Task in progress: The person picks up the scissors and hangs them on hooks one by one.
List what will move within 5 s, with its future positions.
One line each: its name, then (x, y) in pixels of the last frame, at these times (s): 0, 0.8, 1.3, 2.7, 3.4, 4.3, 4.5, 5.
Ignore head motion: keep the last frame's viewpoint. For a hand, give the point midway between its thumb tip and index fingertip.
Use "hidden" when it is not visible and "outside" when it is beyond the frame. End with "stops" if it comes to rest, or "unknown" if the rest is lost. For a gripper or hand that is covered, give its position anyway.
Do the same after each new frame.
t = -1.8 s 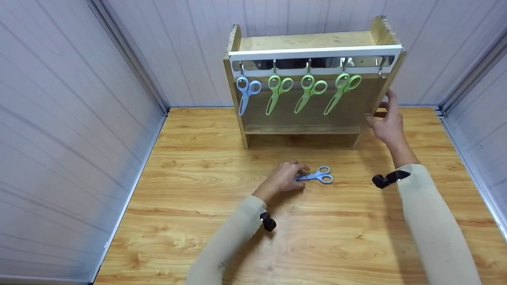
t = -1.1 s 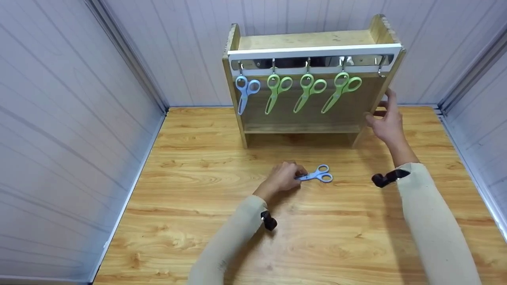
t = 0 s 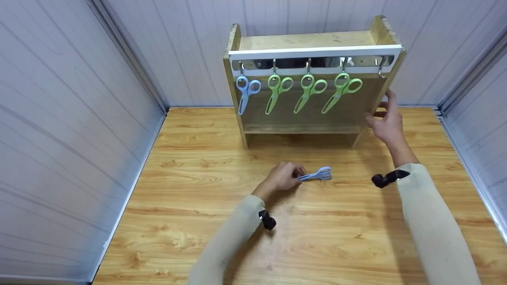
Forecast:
light blue scissors: (316, 175) (316, 168) (317, 159) (331, 133) (341, 127) (348, 119) (352, 116) (360, 110)
left hand: (300, 177) (303, 171) (301, 163) (315, 141) (323, 134) (330, 127) (333, 124) (340, 119)

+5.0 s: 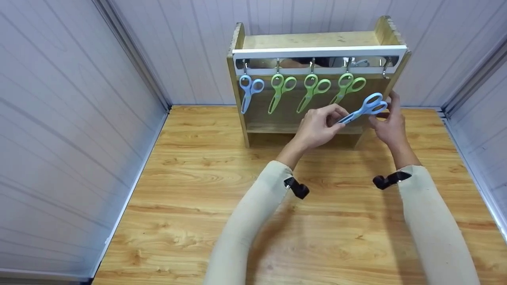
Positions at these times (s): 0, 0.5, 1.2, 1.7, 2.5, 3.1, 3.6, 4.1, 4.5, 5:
light blue scissors: (363, 111) (374, 101) (378, 94) stops
left hand: (343, 119) (353, 109) (357, 104) (357, 104) (358, 110) (359, 108) (357, 109) (357, 109) (357, 111) (355, 114)

